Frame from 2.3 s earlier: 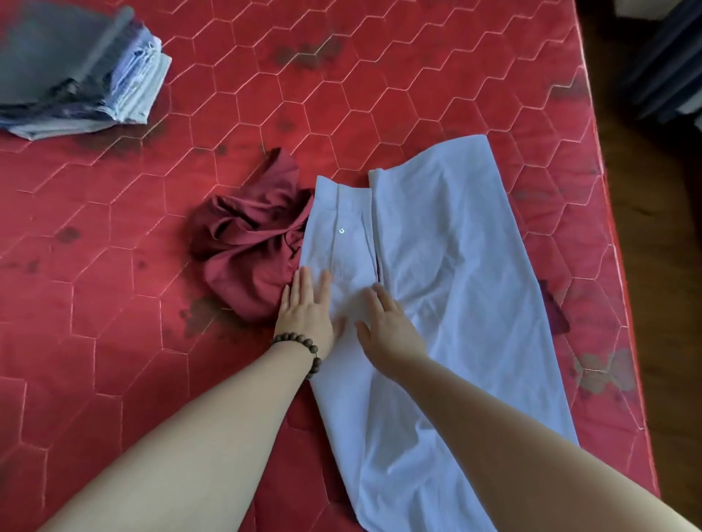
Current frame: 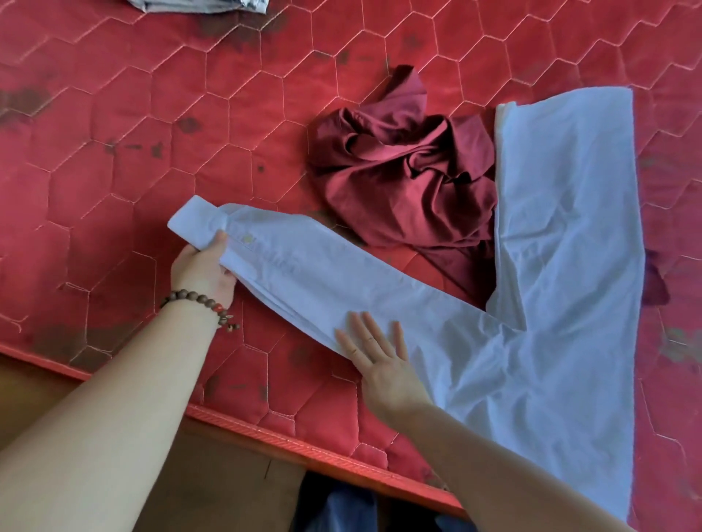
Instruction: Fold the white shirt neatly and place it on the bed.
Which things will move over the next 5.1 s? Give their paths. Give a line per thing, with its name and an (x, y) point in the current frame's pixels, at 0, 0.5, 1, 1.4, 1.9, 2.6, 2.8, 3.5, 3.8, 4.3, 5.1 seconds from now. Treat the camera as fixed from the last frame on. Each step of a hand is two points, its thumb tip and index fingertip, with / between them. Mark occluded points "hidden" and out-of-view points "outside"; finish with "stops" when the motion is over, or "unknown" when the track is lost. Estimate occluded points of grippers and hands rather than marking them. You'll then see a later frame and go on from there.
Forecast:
white long-sleeved shirt: (526, 329) (537, 327) (547, 330) (539, 324) (529, 305) (514, 280) (550, 288) (596, 340) (574, 339) (569, 323) (566, 325)
left hand: (227, 234)/(228, 234) (251, 224)/(241, 194) (338, 304)/(330, 303) (317, 298)/(320, 302) (260, 237)/(270, 241) (260, 200)/(243, 230) (344, 199)/(347, 214) (476, 398)/(494, 343) (535, 422)/(546, 382) (618, 380)/(603, 359) (507, 372)/(498, 339)
right hand: (378, 372)/(342, 323) (403, 384)/(363, 335) (460, 372)/(467, 334) (425, 344)/(452, 312) (324, 315)/(334, 273) (257, 265)/(279, 208) (326, 214)/(323, 214) outside outside outside (572, 400)/(575, 360)

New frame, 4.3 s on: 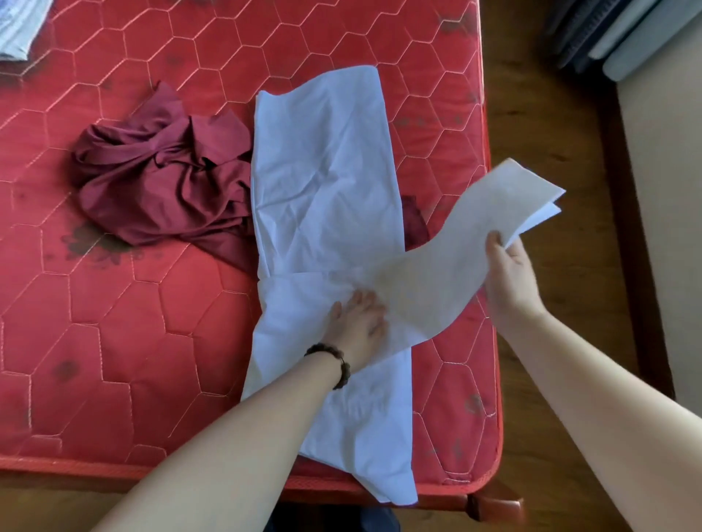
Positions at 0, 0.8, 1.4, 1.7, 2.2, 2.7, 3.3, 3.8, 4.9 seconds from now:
left hand: (382, 316)/(382, 302) (277, 334)/(265, 304) (300, 362)/(310, 322) (277, 350)/(303, 322) (265, 336)/(303, 330) (253, 310)/(300, 301) (242, 305)/(298, 299) (296, 351)/(297, 329) unknown
right hand: (489, 232)/(478, 217) (355, 348)/(350, 308) (349, 322)/(352, 287) (406, 317)/(396, 285) (416, 345)/(396, 314) (378, 358)/(379, 313) (412, 348)/(396, 319) (341, 320)/(341, 288) (394, 369)/(364, 357)

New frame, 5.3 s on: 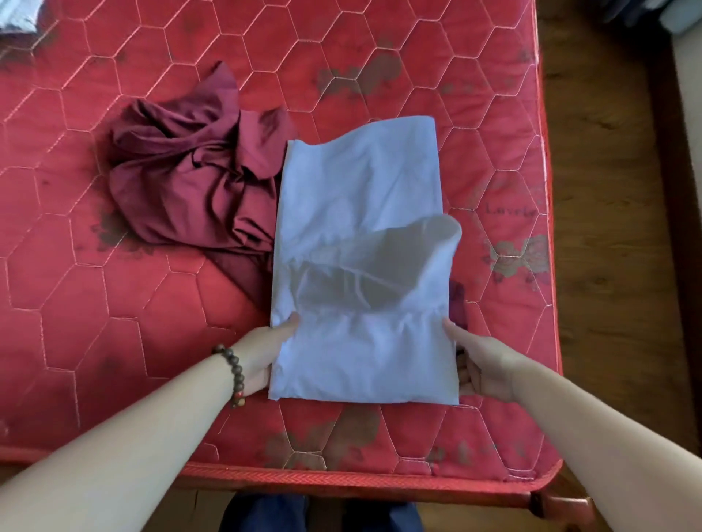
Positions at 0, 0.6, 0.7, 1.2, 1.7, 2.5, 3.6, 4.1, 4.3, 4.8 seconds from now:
left hand: (300, 315)/(303, 334) (278, 300)/(291, 303) (286, 285)/(295, 282) (237, 342)/(256, 363) (280, 377)/(251, 395) (294, 328)/(298, 329) (317, 315)/(313, 291) (340, 316)/(338, 272) (342, 309)/(341, 266) (242, 306)/(294, 296)
right hand: (434, 323)/(424, 354) (441, 334)/(435, 339) (437, 308)/(432, 312) (462, 352)/(459, 362) (443, 386)/(445, 407) (438, 322)/(438, 322) (385, 315)/(394, 283) (377, 290)/(389, 249) (373, 272)/(387, 232) (456, 332)/(422, 300)

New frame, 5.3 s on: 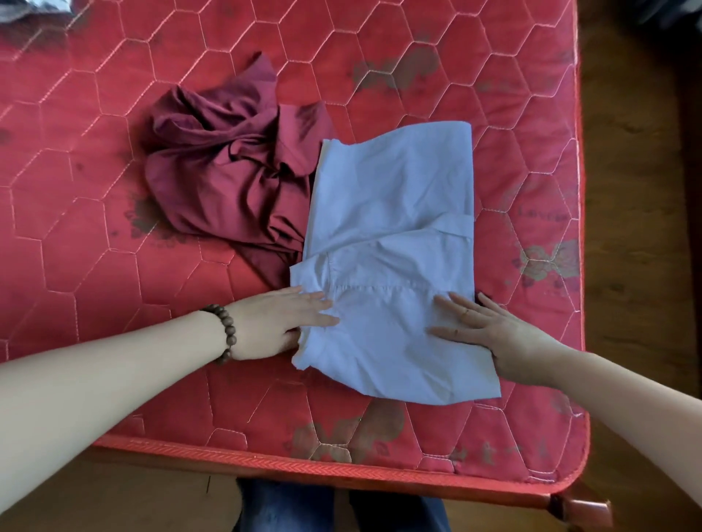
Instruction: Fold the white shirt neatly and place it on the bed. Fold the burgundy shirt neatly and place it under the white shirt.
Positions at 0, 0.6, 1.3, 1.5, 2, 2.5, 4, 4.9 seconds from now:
white long-sleeved shirt: (393, 267) (395, 200) (396, 189) (396, 184) (394, 194) (399, 196) (485, 190) (512, 186)
burgundy shirt: (236, 167) (236, 167) (236, 167) (236, 167) (236, 167) (236, 167) (236, 167) (266, 173)
left hand: (293, 326)/(341, 312) (336, 191)/(335, 191) (324, 182)/(317, 182) (354, 172)/(359, 160) (360, 178)/(341, 146) (371, 229)/(357, 185) (452, 185)/(422, 140) (238, 137)/(181, 85)
right hand: (480, 343)/(428, 324) (452, 208)/(450, 214) (473, 175)/(482, 188) (469, 162)/(480, 135) (402, 150)/(410, 123) (449, 178)/(478, 148) (518, 204)/(535, 177) (296, 146)/(313, 99)

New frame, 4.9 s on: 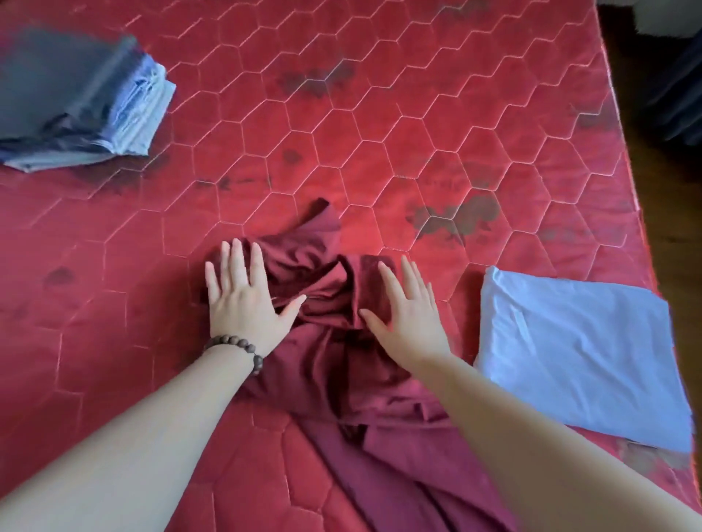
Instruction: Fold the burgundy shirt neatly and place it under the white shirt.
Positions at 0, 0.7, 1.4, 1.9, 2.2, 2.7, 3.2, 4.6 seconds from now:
burgundy shirt: (329, 335) (334, 379) (398, 463) hidden hidden hidden hidden hidden
left hand: (302, 295)/(251, 245) (278, 404)/(253, 353) (129, 471)/(144, 449) unknown
right hand: (363, 308)/(382, 260) (329, 391)/(330, 343) (498, 471)/(521, 454) unknown

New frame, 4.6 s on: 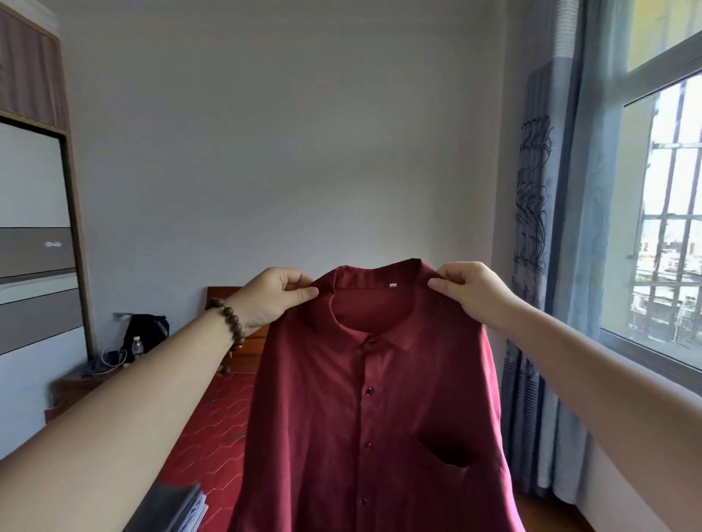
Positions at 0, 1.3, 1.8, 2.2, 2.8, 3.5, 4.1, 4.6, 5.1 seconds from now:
burgundy shirt: (375, 417) (379, 433) (364, 435) (348, 423) (358, 426) (339, 454) (359, 449) (351, 442) (349, 450)
left hand: (317, 293)/(322, 294) (379, 323)/(378, 328) (377, 323)/(372, 322) (357, 312)/(363, 304) (330, 328)/(335, 340) (357, 331)/(360, 331) (329, 393)/(334, 400) (321, 384)/(320, 384) (315, 374)/(319, 375)
right hand: (427, 280)/(433, 293) (380, 322)/(379, 325) (374, 314)/(358, 320) (374, 307)/(364, 306) (360, 314)/(364, 294) (378, 347)/(377, 343) (372, 319)/(373, 308) (399, 304)/(397, 294) (402, 309)/(403, 299)

